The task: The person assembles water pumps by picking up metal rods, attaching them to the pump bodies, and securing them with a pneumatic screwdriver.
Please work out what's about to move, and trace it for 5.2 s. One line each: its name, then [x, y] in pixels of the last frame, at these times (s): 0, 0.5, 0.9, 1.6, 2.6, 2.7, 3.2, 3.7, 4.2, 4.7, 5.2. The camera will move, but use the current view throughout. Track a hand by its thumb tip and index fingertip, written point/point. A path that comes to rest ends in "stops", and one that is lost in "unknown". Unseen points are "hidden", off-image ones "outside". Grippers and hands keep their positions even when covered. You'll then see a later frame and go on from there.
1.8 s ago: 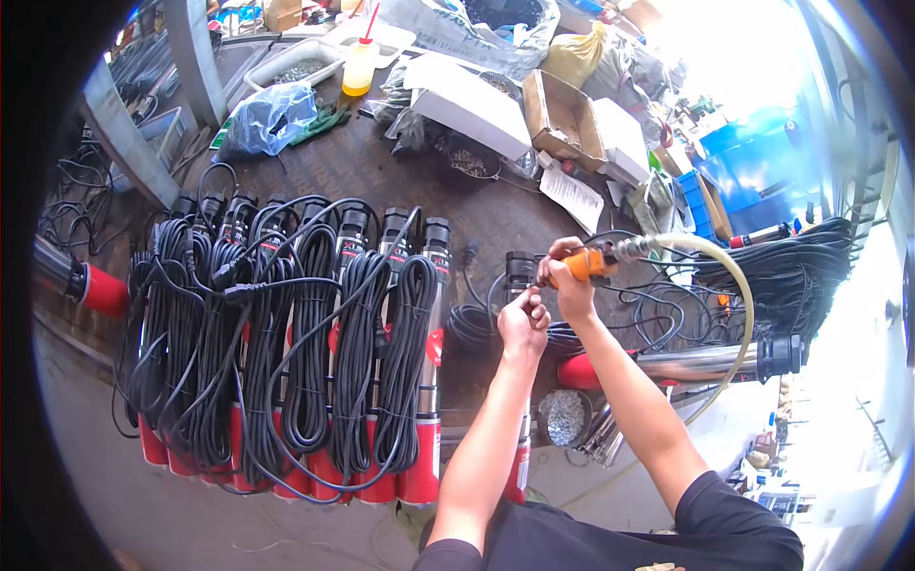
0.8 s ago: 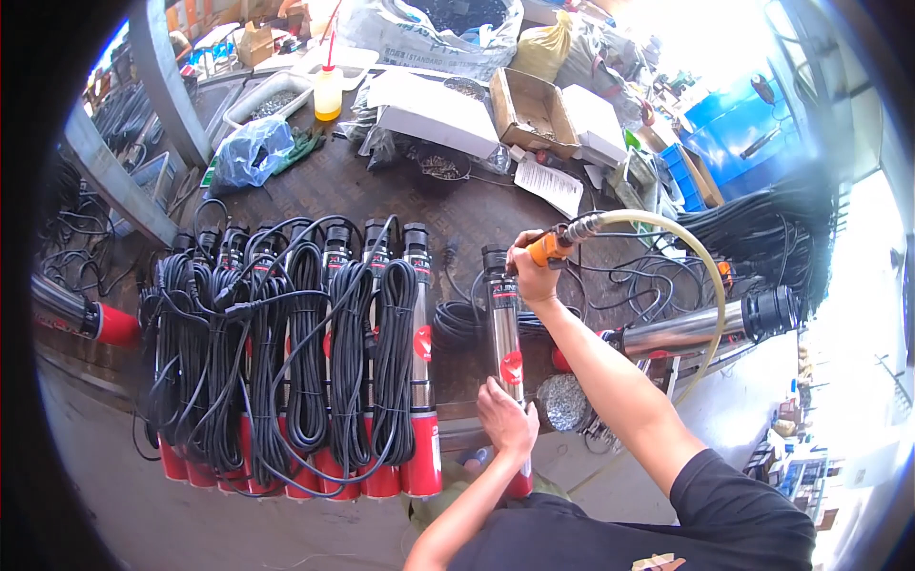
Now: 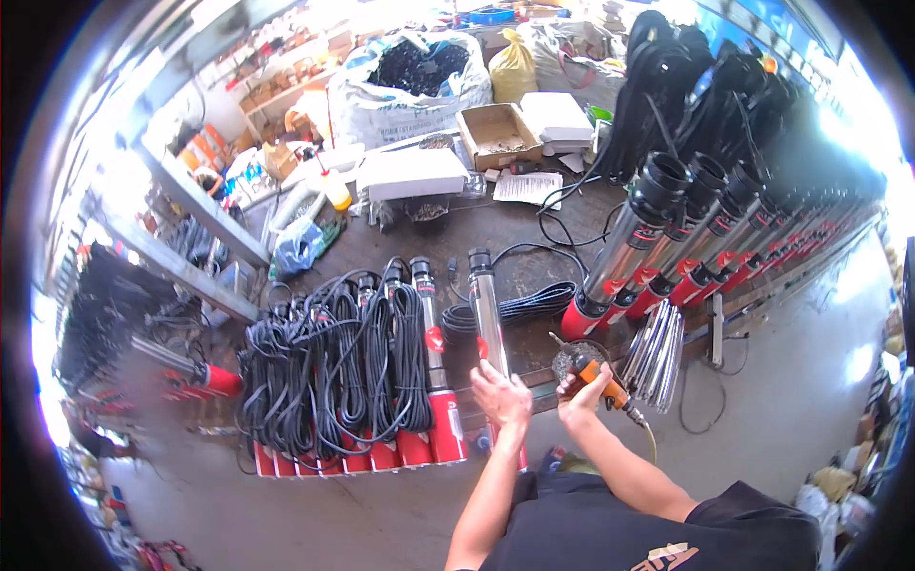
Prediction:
steel water pump with red base: [493, 354] [484, 349] [480, 361] [500, 377] [504, 361] stops
long shiny metal rod: hidden hidden hidden hidden [649, 361] [642, 373] [609, 416] [587, 432] [591, 404] [578, 389] [515, 302]
left hand: [514, 375]/[481, 362] [500, 389]/[461, 357] [495, 381]/[466, 368] [524, 393]/[491, 385] [623, 415]/[611, 388] [642, 396]/[632, 368] [594, 365]/[581, 342] [562, 373]/[568, 365] [575, 365]/[576, 356] [558, 346]/[560, 341] [499, 265]/[501, 263]
right hand: [608, 362]/[573, 371] [511, 343]/[511, 348] [465, 355]/[461, 346] [554, 428]/[556, 424] [652, 366]/[643, 365] [640, 382]/[631, 383] [603, 432]/[594, 418] [656, 343]/[666, 360] [585, 369]/[581, 355] [556, 352]/[557, 336] [504, 334]/[514, 331]

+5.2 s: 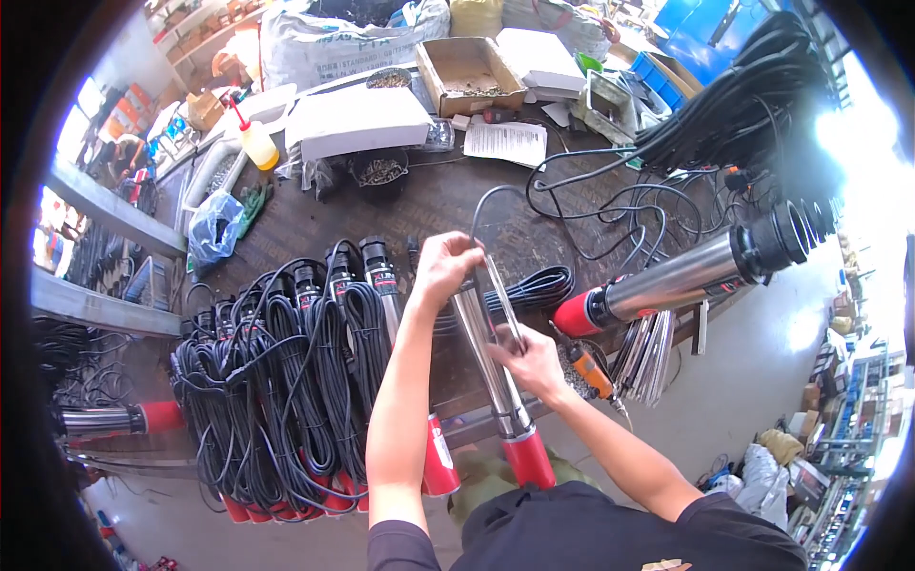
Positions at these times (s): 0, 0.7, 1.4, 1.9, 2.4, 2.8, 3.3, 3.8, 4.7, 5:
long shiny metal rod: [503, 303] [501, 295] [481, 339] [484, 353] stops
left hand: [481, 253]/[483, 250] [448, 227]/[455, 237] [435, 252]/[415, 247] [470, 306]/[448, 309] [471, 304]/[446, 306] [474, 303]/[448, 306] [481, 303]/[449, 305] [479, 304]/[444, 285] stops
right hand: [492, 346]/[501, 337] [498, 309]/[500, 291] [478, 360]/[488, 329] [565, 384]/[566, 382] [572, 380]/[574, 380] [548, 358]/[542, 352] [458, 287]/[457, 279] [480, 265]/[486, 276] [547, 324]/[534, 332] [583, 342]/[567, 346]

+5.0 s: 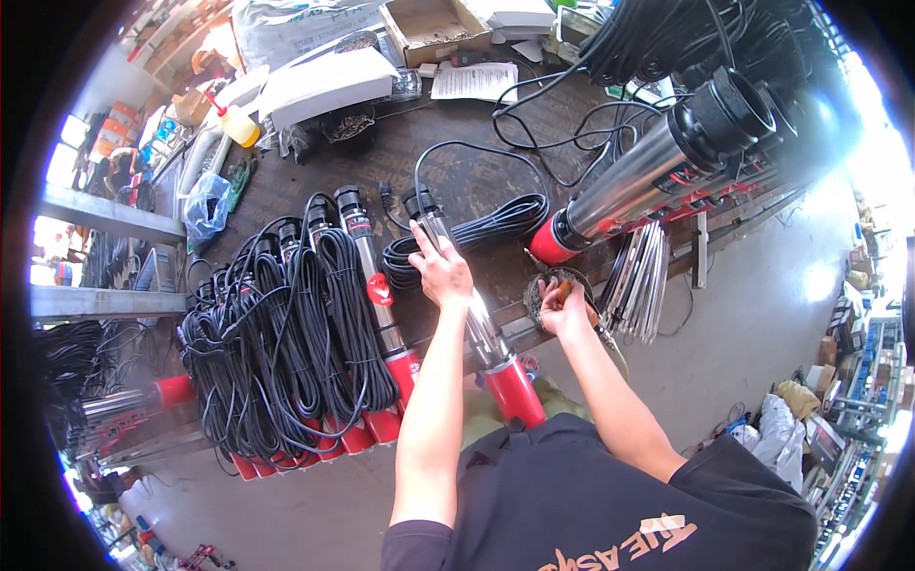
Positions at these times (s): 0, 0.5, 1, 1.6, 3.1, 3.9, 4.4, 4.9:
orange pneumatic screwdriver: [575, 301] [612, 311] [592, 270] [383, 188] [390, 195] [402, 189] [406, 184] [416, 187]
right hand: [570, 275]/[554, 279] [584, 301]/[604, 276] [589, 247]/[630, 176] [435, 178]/[439, 162] [437, 189]/[438, 176] [442, 183]/[443, 173] [438, 181]/[438, 165] [448, 175]/[448, 158]

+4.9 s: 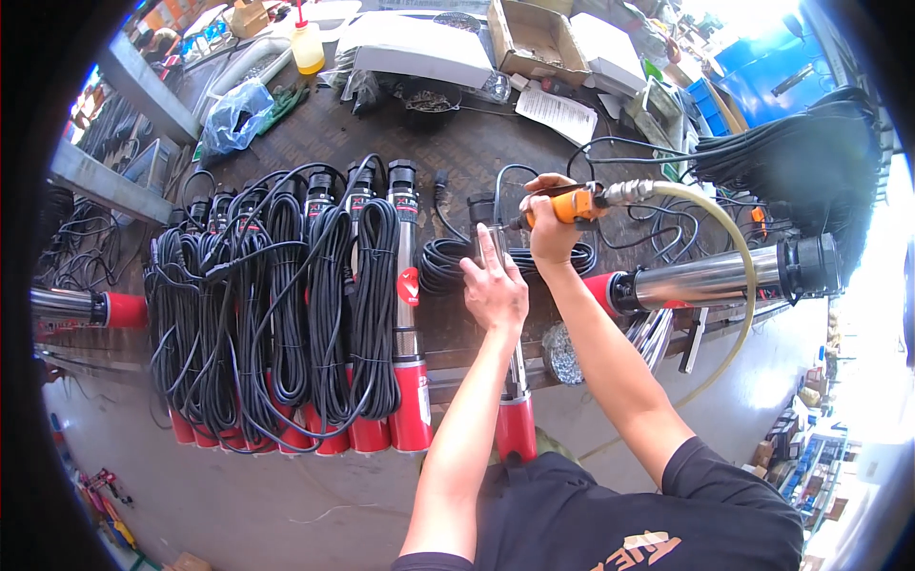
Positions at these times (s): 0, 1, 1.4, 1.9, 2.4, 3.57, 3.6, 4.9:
orange pneumatic screwdriver: [569, 206] [564, 198] [554, 193] [549, 188] [552, 192] [677, 441] [678, 441] [620, 426]
left hand: [505, 260]/[477, 226] [514, 258]/[468, 239] [515, 259]/[467, 243] [511, 257]/[471, 248] [515, 252]/[478, 244] [570, 336]/[563, 337] [572, 336]/[565, 338] [523, 369]/[528, 387]
right hand: [534, 195]/[541, 179] [523, 193]/[529, 181] [516, 194]/[518, 188] [508, 194]/[509, 186] [517, 190]/[520, 177] [665, 421]/[677, 414] [665, 419]/[677, 413] [592, 411]/[604, 403]

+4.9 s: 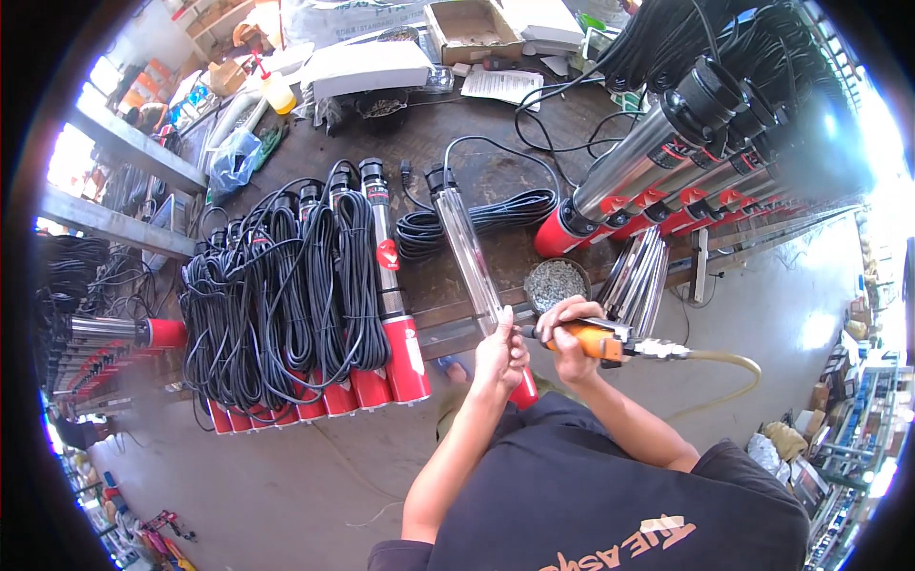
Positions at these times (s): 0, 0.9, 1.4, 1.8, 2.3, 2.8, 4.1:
orange pneumatic screwdriver: [590, 341] [559, 286] [580, 296] [604, 304] [576, 304] [562, 292] [561, 293]
left hand: [504, 311]/[514, 330] [455, 337]/[458, 330] [479, 319]/[487, 323] [504, 322]/[512, 318] [504, 308]/[511, 312] [508, 325]/[503, 335] [498, 325]/[453, 314]
right hand: [557, 330]/[566, 318] [528, 280]/[538, 272] [544, 292]/[554, 277] [573, 298]/[581, 281] [546, 300]/[554, 285] [530, 290]/[537, 279] [513, 229]/[490, 191]

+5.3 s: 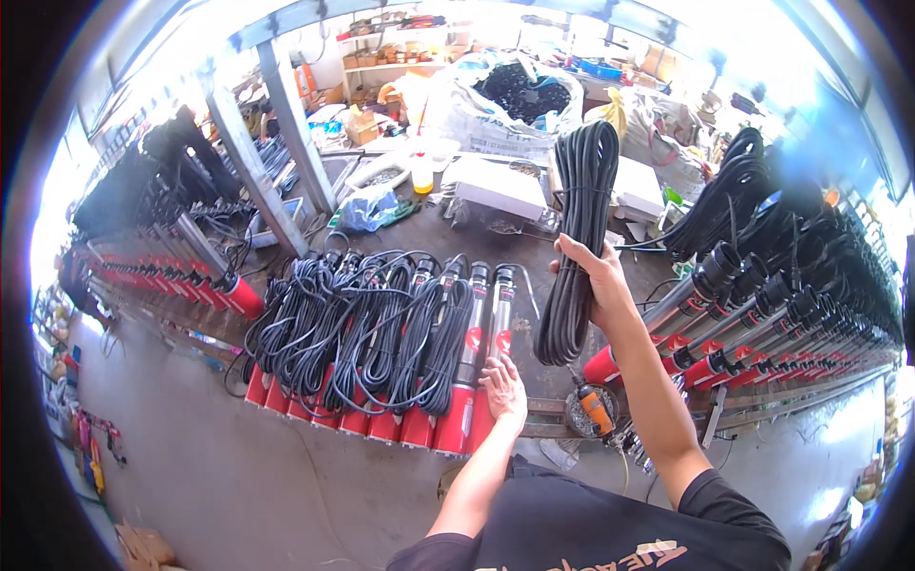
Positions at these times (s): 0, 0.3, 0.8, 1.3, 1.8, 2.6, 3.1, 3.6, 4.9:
coiled black power cable: [578, 243] [549, 288] [480, 336] stops
steel water pump with red base: [661, 320] [661, 320] [661, 320] [661, 320] [668, 315] [651, 329] [588, 364] [586, 370] [548, 376]
left hand: [509, 378]/[502, 355] [505, 369]/[490, 357] [429, 381]/[431, 377] [539, 343]/[543, 337] [717, 271]/[713, 253] [667, 292]/[651, 251] [601, 426]/[593, 355] [591, 434]/[584, 365] [548, 429]/[521, 367]
right hand: [568, 241]/[567, 242] [555, 275]/[525, 264] [469, 367]/[490, 338] [640, 413]/[657, 411] [561, 423]/[598, 388] [570, 358]/[569, 359] [569, 350]/[570, 348] [624, 299]/[637, 284] [603, 295]/[599, 284]

